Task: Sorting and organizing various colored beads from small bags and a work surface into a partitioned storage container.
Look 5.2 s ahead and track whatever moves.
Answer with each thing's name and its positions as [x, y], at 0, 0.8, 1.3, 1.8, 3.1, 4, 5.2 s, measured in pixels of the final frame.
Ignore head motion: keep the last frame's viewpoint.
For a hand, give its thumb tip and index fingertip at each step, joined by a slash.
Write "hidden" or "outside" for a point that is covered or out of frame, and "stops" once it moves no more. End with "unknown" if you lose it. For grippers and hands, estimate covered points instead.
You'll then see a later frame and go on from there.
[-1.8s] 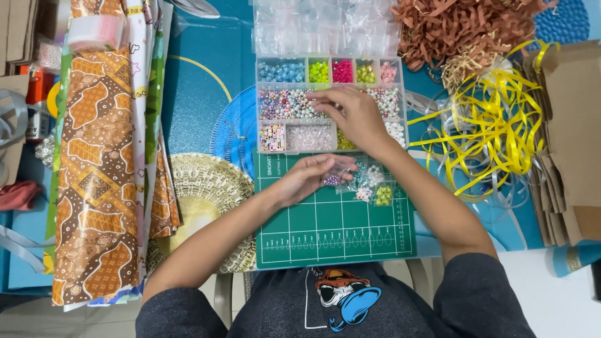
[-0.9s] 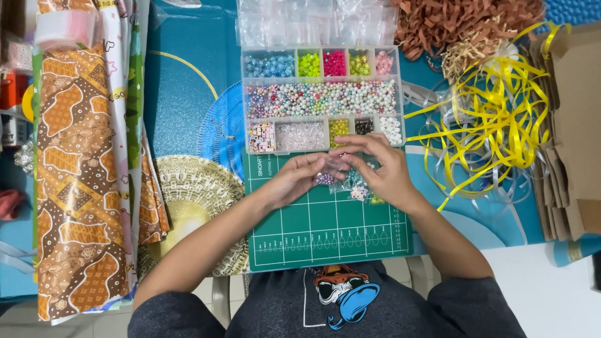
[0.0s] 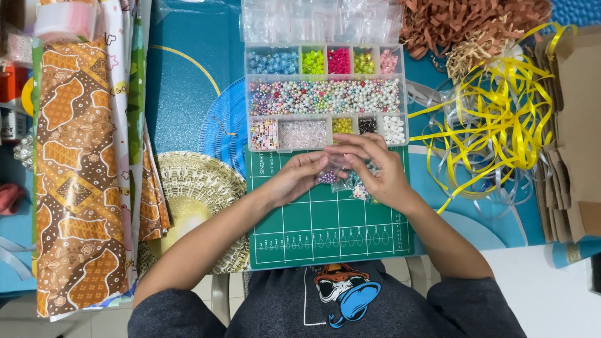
right hand: [346, 155]/[335, 139] [347, 152]/[330, 140] [275, 100]/[268, 101] [265, 101]/[260, 103] [265, 89]/[266, 91] [259, 103]/[257, 99] [346, 157]/[342, 151]

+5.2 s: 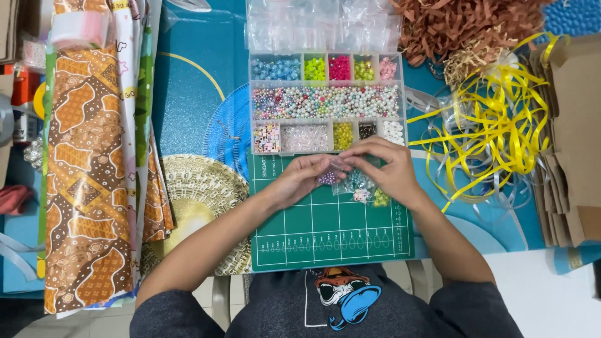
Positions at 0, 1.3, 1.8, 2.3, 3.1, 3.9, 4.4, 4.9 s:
right hand: [346, 160]/[343, 153] [354, 156]/[357, 154] [276, 99]/[271, 99] [273, 96]/[269, 101] [328, 124]/[322, 121] [346, 158]/[345, 156] [341, 164]/[341, 160] [346, 156]/[341, 154]

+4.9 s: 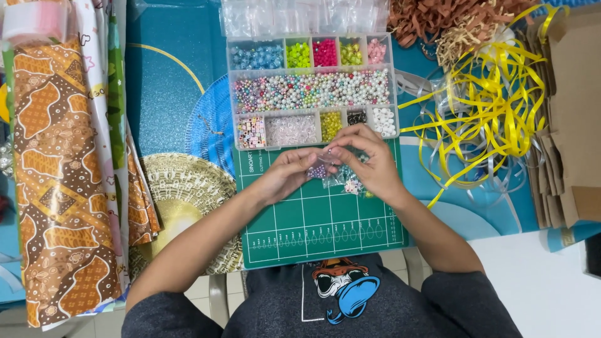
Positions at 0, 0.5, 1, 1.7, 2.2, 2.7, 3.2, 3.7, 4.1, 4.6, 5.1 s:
right hand: [334, 148]/[329, 146] [336, 150]/[329, 145] [333, 152]/[324, 146] [333, 153]/[322, 146] [305, 119]/[295, 116] [247, 108]/[242, 100] [255, 94]/[249, 89] [258, 107]/[251, 100] [256, 101]/[248, 100] [249, 89]/[252, 84] [291, 104]/[284, 107]

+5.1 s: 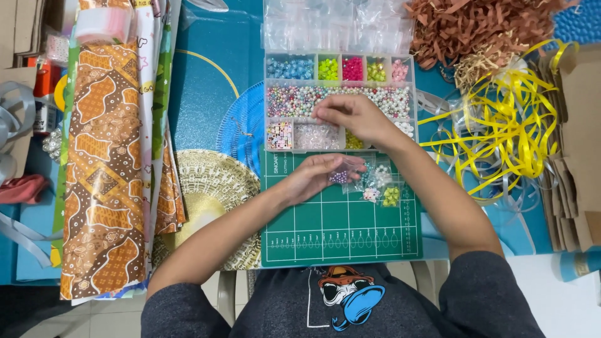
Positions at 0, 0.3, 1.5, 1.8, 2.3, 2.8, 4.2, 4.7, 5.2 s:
right hand: [320, 111]/[313, 114] [357, 147]/[352, 145] [359, 155]/[345, 147] [366, 130]/[358, 123] [311, 97]/[305, 99] [313, 99]/[309, 99] [306, 98]/[307, 99] [334, 120]/[332, 112] [362, 157]/[357, 144]

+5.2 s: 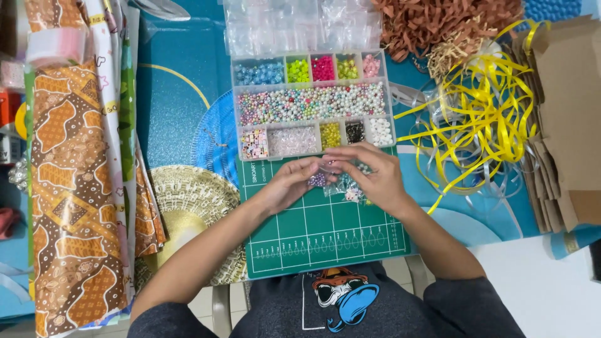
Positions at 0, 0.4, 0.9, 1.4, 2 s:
right hand: [335, 162]/[329, 151] [336, 164]/[330, 150] [335, 164]/[324, 153] [297, 117]/[285, 112] [255, 124]/[244, 116]

